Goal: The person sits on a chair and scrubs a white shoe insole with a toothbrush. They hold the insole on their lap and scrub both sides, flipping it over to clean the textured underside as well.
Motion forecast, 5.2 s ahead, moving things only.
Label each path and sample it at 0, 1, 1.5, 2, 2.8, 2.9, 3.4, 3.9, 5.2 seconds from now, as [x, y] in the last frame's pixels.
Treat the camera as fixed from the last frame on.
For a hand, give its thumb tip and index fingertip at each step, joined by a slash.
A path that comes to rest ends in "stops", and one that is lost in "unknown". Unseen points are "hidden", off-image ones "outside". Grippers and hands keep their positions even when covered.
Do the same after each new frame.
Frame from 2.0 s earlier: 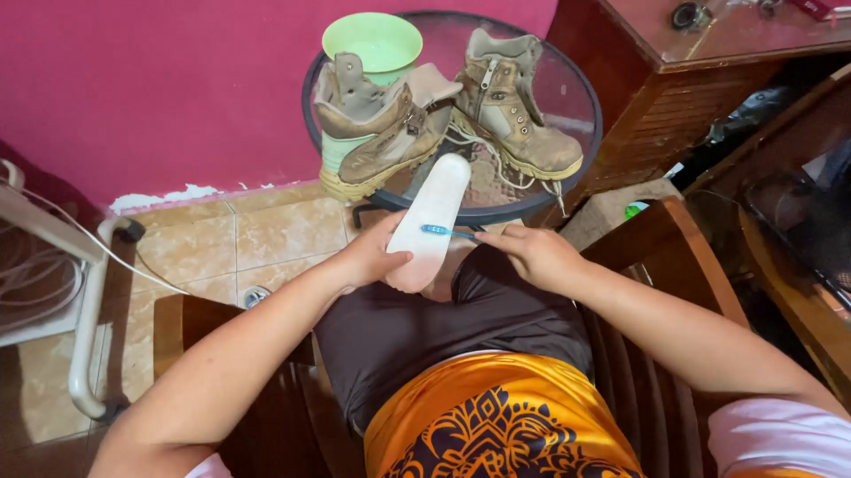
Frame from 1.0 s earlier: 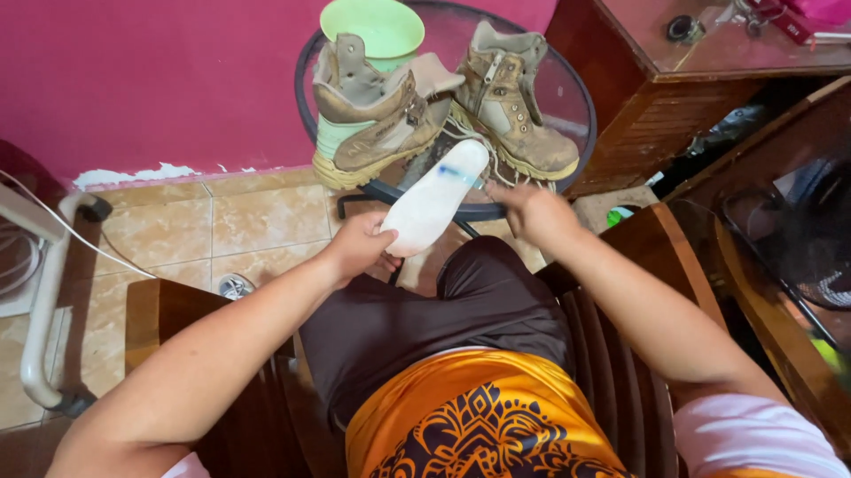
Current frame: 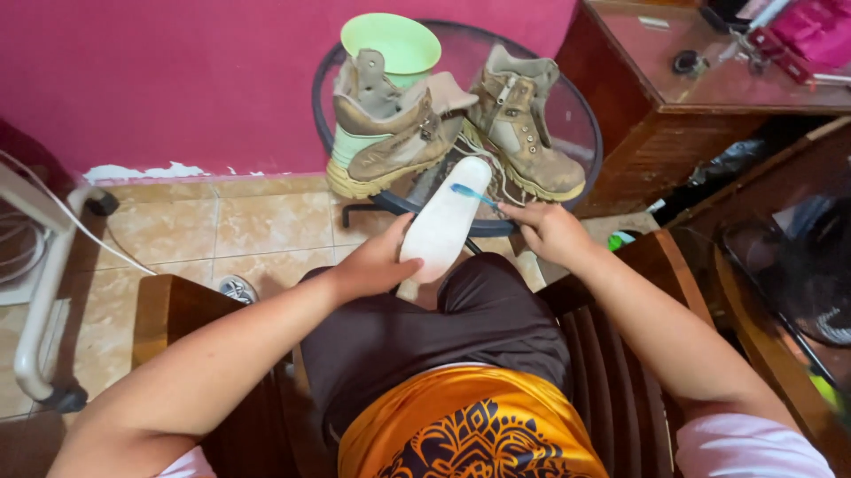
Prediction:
blue toothbrush: [488, 200] [480, 199] [479, 206] [485, 189] [489, 180] [470, 210] [479, 210] [479, 203] [488, 202]
left hand: [428, 262]/[416, 212] [401, 255]/[437, 230] [422, 208]/[432, 230] [431, 239]/[442, 222] [430, 247]/[441, 218] stops
right hand: [525, 226]/[500, 210] [515, 221]/[495, 211] [512, 228]/[491, 212] [519, 217]/[495, 200] [517, 212]/[497, 193] [505, 231]/[481, 219] [516, 232]/[495, 219] [514, 230]/[493, 214] [523, 232]/[501, 210]

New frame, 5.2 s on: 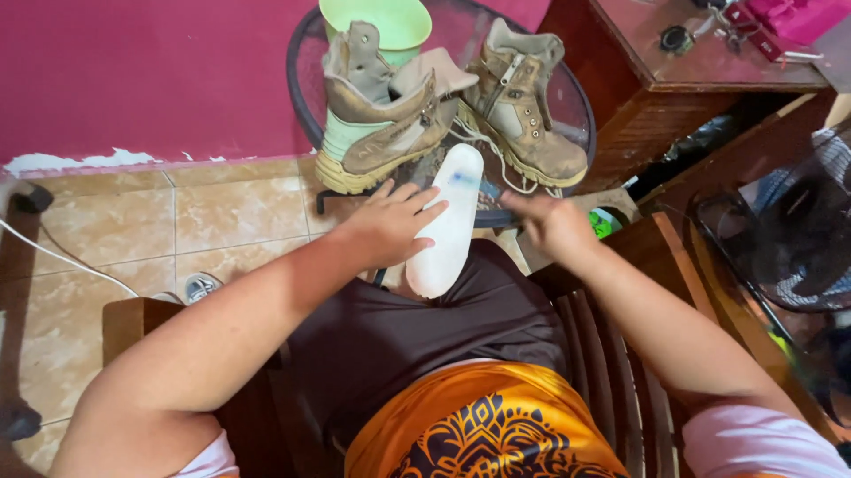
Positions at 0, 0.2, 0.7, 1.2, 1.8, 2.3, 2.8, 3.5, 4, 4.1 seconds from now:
white shoe insole: [447, 220] [446, 221] [448, 223] [449, 218] [453, 217] [478, 202] [478, 209] [503, 240] [449, 185] [449, 186]
blue toothbrush: [488, 189] [482, 203] [471, 211] [490, 185] [473, 213] [521, 161] [506, 177] [557, 187] [468, 203] [466, 208]
left hand: [428, 245]/[442, 205] [428, 246]/[442, 205] [435, 250]/[444, 209] [433, 245]/[443, 205] [404, 247]/[436, 214] [458, 219]/[453, 216] [457, 224]/[455, 218] [440, 259]/[463, 223] [426, 245]/[421, 193] [425, 249]/[420, 195]
right hand: [525, 219]/[502, 198] [516, 231]/[494, 216] [502, 234]/[482, 220] [527, 215]/[504, 198] [510, 228]/[488, 217] [545, 208]/[535, 180] [519, 232]/[518, 203] [551, 228]/[545, 219] [502, 237]/[476, 206] [501, 241]/[477, 219]

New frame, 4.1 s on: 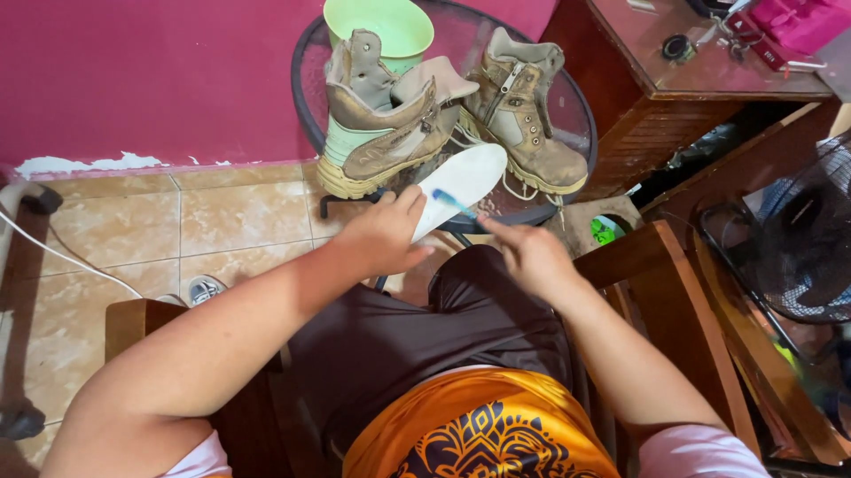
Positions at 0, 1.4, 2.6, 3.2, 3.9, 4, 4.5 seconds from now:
white shoe insole: [451, 191] [446, 184] [449, 199] [444, 204] [446, 204] [445, 201] [444, 209]
blue toothbrush: [468, 212] [479, 174] [468, 199] [485, 164] [486, 194] [480, 208] [509, 176]
left hand: [427, 254]/[422, 199] [419, 245]/[430, 204] [445, 274]/[444, 218] [441, 277]/[441, 218] stops
right hand: [502, 246]/[479, 224] [510, 199]/[485, 179] [497, 221]/[472, 203] [510, 202]/[488, 179] [519, 222]/[492, 201] [519, 235]/[493, 216] [538, 206]/[515, 184]

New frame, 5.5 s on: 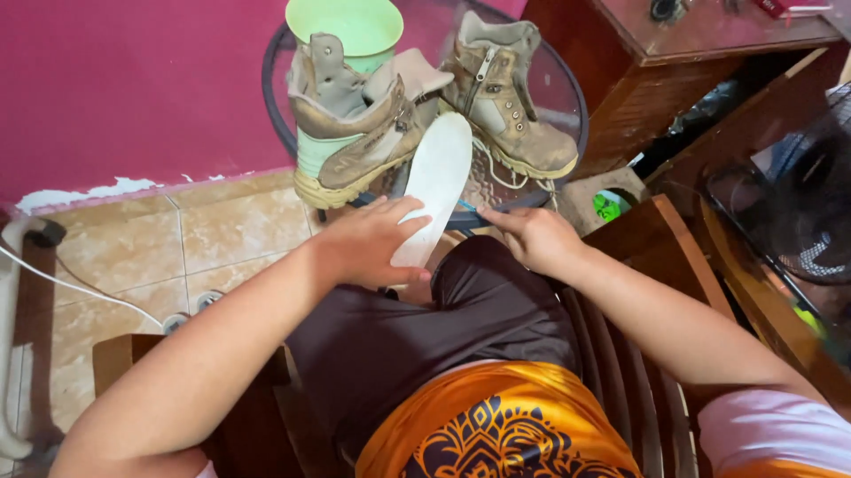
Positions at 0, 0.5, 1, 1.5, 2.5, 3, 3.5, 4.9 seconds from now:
white shoe insole: [431, 191] [434, 200] [428, 215] stops
blue toothbrush: [471, 208] [500, 168] [475, 167] [473, 163] [489, 179] [491, 178] [494, 183] [463, 217]
left hand: [427, 281]/[431, 219] [405, 280]/[435, 224] [405, 294]/[434, 233] [413, 302]/[435, 230] [406, 295]/[437, 228] [403, 294]/[437, 230] [405, 294]/[439, 228] [399, 297]/[433, 224]
right hand: [508, 231]/[481, 213] [523, 198]/[515, 182] [511, 198]/[486, 171] [484, 204]/[490, 195] [519, 205]/[492, 188] [518, 206]/[495, 187] [534, 212]/[500, 187] [502, 247]/[468, 222]

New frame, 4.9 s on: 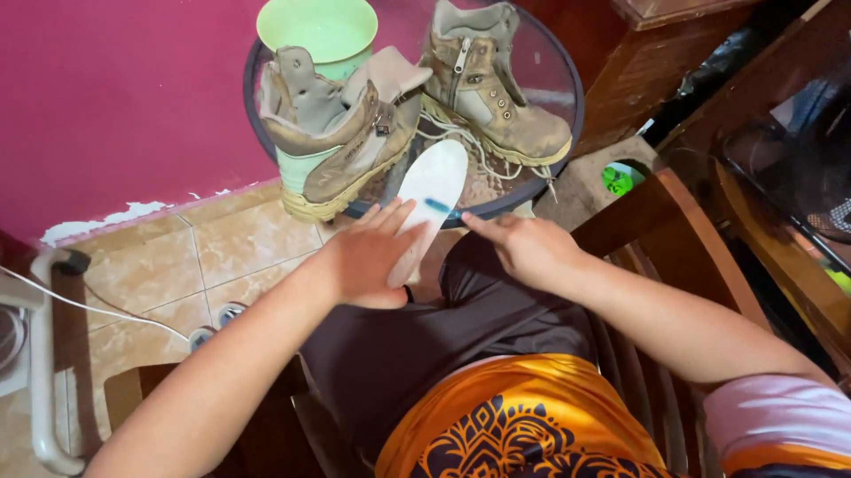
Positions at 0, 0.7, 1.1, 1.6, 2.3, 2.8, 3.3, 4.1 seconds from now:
blue toothbrush: [457, 215] [444, 248] [457, 258] [450, 201] [451, 152] [453, 201] [444, 261] [454, 229]
left hand: [400, 301]/[428, 224] [400, 300]/[418, 209] [408, 294]/[420, 209] [402, 303]/[436, 233] [402, 304]/[435, 235] [408, 306]/[419, 211] [410, 278]/[417, 209] [400, 230]/[384, 232]
right hand: [500, 242]/[463, 220] [490, 269]/[452, 250] [517, 268]/[472, 259] [487, 218]/[453, 206] [487, 174]/[459, 160] [496, 223]/[459, 208] [487, 267]/[447, 259] [488, 244]/[458, 227]

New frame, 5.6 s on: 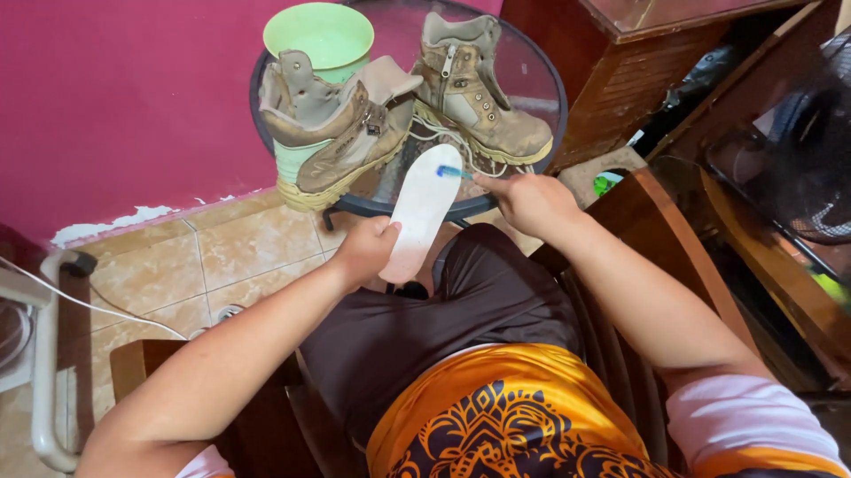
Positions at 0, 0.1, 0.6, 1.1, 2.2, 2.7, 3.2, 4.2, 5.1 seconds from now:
blue toothbrush: [472, 177] [461, 189] [465, 187] [436, 212] [453, 160] [456, 168] [450, 169] [448, 190] [459, 197]
left hand: [397, 227]/[395, 239] [397, 226]/[395, 239] [402, 225]/[402, 234] [402, 226]/[400, 238] [399, 222]/[397, 232] [404, 226]/[398, 227] [411, 247]/[409, 202] [416, 252]/[414, 205] [411, 246]/[408, 201]
right hand: [506, 200]/[475, 180] [490, 212]/[462, 199] [500, 207]/[468, 192] [475, 227]/[443, 214] [484, 184]/[456, 167] [490, 191]/[461, 174] [487, 191]/[458, 174] [484, 209]/[453, 195] [495, 217]/[467, 203]

